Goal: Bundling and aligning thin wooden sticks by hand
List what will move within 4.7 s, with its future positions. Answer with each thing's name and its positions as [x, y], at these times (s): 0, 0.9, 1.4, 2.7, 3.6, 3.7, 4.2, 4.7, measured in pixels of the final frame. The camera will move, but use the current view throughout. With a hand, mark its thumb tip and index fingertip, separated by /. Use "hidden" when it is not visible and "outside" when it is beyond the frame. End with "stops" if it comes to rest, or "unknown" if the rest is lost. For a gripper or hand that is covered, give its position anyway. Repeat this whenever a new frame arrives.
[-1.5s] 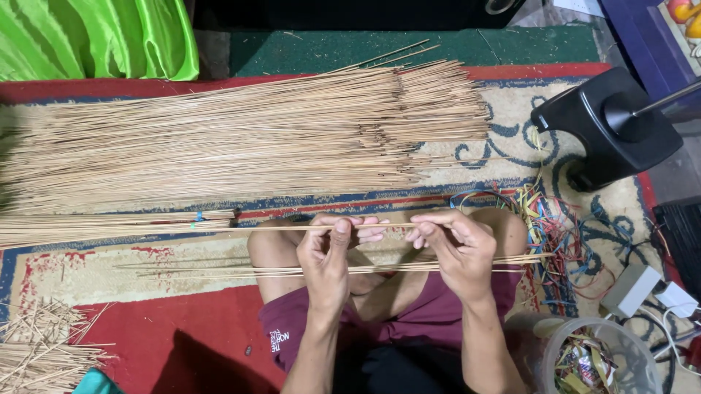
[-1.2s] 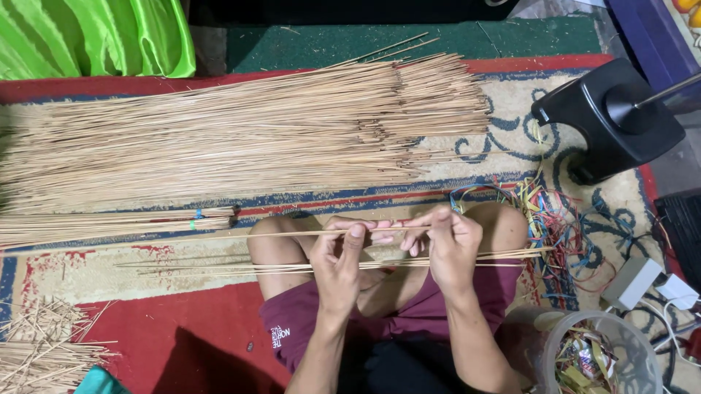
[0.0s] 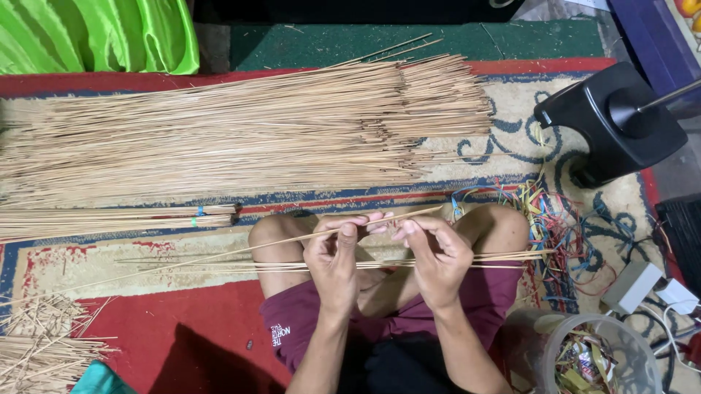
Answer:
thin wooden stick: [230, 253] [237, 230] [254, 239] [232, 265] [225, 232] [224, 232] [230, 232] [260, 232]
left hand: [346, 220]/[362, 223] [346, 222]/[355, 228] [354, 223]/[370, 228] [370, 221]/[382, 222] [381, 222]/[379, 217] [394, 229]/[373, 216] [330, 210]/[316, 211] [357, 218]/[361, 216]
right hand: [407, 221]/[401, 226] [446, 228]/[428, 213] [426, 215]/[420, 244] [423, 214]/[411, 220] [437, 214]/[430, 212] [435, 216]/[428, 216] [444, 215]/[439, 215] [421, 212]/[402, 227]

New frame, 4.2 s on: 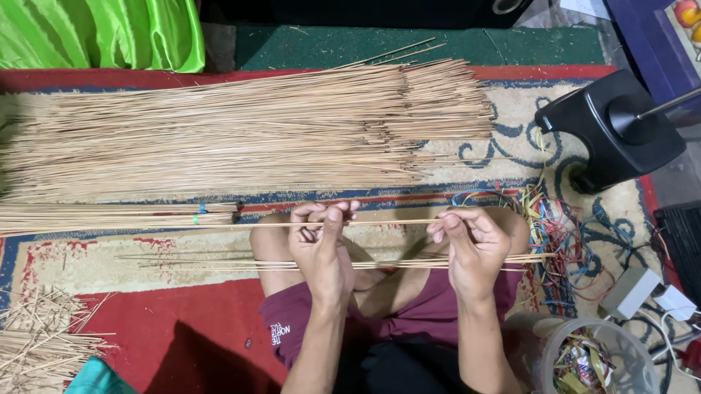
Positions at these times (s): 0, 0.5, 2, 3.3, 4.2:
thin wooden stick: [235, 227] [266, 227] [285, 220] [336, 231] hidden
left hand: [335, 207]/[321, 208] [362, 216]/[366, 213] [380, 213]/[376, 209] [206, 223]/[183, 222] [357, 263]/[353, 266]
right hand: [448, 214]/[442, 214] [425, 211]/[405, 225] [432, 212]/[421, 213] [479, 231]/[496, 237] [452, 264]/[454, 247]

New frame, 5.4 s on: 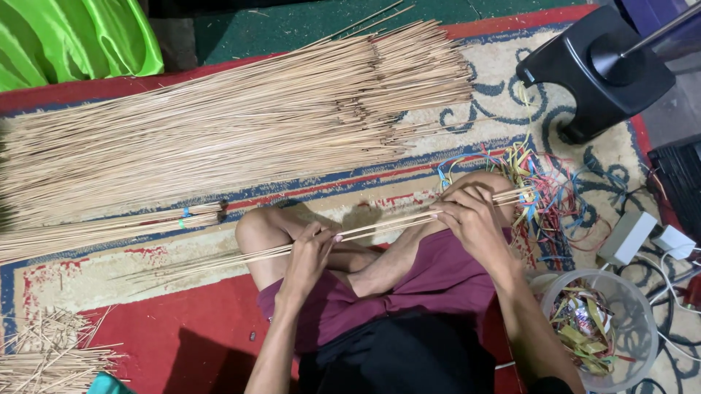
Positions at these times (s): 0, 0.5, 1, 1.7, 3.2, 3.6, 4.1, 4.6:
small bunch of thin wooden sticks: [346, 234] [345, 237] [344, 236] [341, 238] [327, 232] [330, 223] [320, 210] [305, 257]
left hand: [339, 238]/[339, 240] [340, 240]/[345, 237] [339, 240]/[342, 240] [336, 244]/[332, 248] [389, 237]/[379, 237] [389, 242]/[378, 230] [380, 222]/[373, 211] [277, 153]/[276, 156]
right hand: [435, 216]/[432, 211] [430, 219]/[428, 212] [428, 218]/[425, 214] [422, 226]/[424, 221] [456, 199]/[457, 197] [402, 185]/[397, 184] [324, 134]/[326, 130] [333, 139]/[334, 139]

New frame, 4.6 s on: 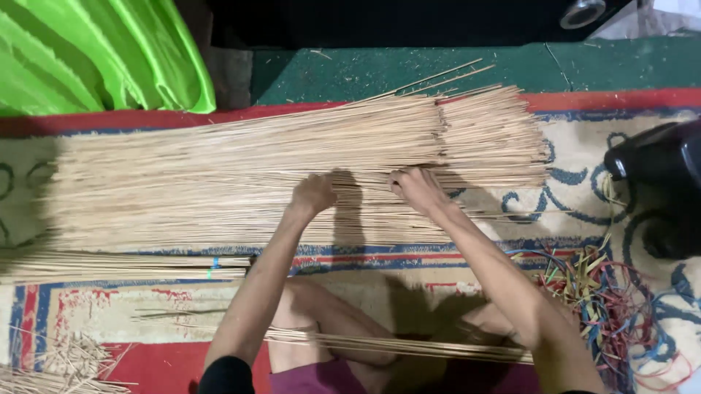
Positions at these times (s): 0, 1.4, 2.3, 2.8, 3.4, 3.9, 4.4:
small bunch of thin wooden sticks: [367, 344] [367, 344] [384, 306] stops
thin wooden stick: [350, 186] [420, 254] [379, 243] [376, 250] [412, 271] [517, 295] [545, 325]
left hand: [334, 191]/[331, 193] [359, 240]/[375, 244] [420, 313]/[405, 304] [356, 259]/[365, 240] [319, 257]/[334, 260] [348, 272]/[366, 276] [393, 302]/[396, 297]
right hand: [393, 191]/[394, 191] [502, 259]/[497, 248] [473, 239]/[464, 239] [496, 254]/[487, 251] [488, 268]/[487, 256] [483, 273]/[465, 277] [451, 297]/[436, 298]

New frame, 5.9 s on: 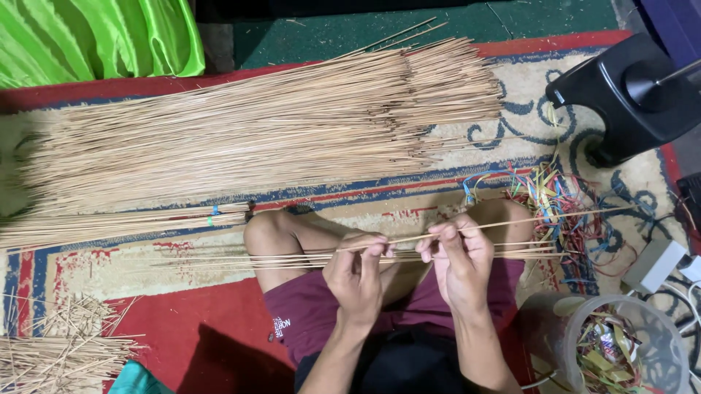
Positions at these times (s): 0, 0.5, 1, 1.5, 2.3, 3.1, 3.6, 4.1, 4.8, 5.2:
thin wooden stick: [515, 222] [517, 227] [517, 232] [498, 228] [483, 250] [465, 236] [420, 222] [409, 222] [404, 220] [391, 226]
left hand: [373, 240]/[380, 240] [372, 238]/[389, 238] [370, 228]/[384, 228] [387, 229]/[394, 218] [364, 233]/[369, 235] [361, 228]/[374, 234] [340, 226]/[356, 228] [322, 219]/[339, 221] [354, 221]/[363, 225] [355, 226]/[364, 230]
right hand: [448, 230]/[432, 233] [437, 230]/[422, 231] [421, 231]/[422, 209] [422, 223]/[409, 224] [409, 238]/[405, 229] [426, 230]/[420, 216] [426, 213]/[417, 205] [428, 215]/[424, 196] [423, 216]/[417, 200] [421, 223]/[409, 218]

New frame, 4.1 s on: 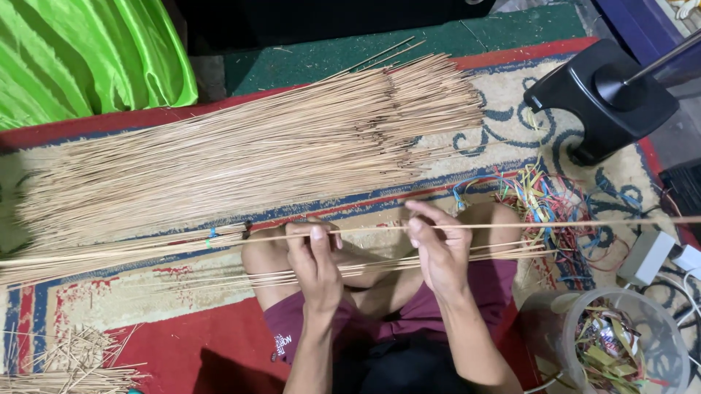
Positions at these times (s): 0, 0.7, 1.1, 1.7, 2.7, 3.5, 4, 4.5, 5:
thin wooden stick: [394, 228] [390, 226] [379, 233] [369, 241] [347, 243] [316, 240] [315, 245] [308, 243] [297, 249]
left hand: [311, 230]/[328, 231] [342, 230]/[351, 234] [344, 235]/[353, 238] [344, 238]/[359, 240] [356, 237]/[375, 238] [357, 232]/[366, 234] [349, 235]/[358, 236] [349, 234]/[362, 235] [354, 238]/[361, 239]
right hand: [412, 220]/[407, 202] [409, 222]/[402, 207] [407, 228]/[396, 225] [413, 233]/[404, 235] [417, 228]/[406, 226] [403, 238]/[396, 236] [411, 230]/[399, 230] [425, 229]/[408, 236] [426, 226]/[418, 214]

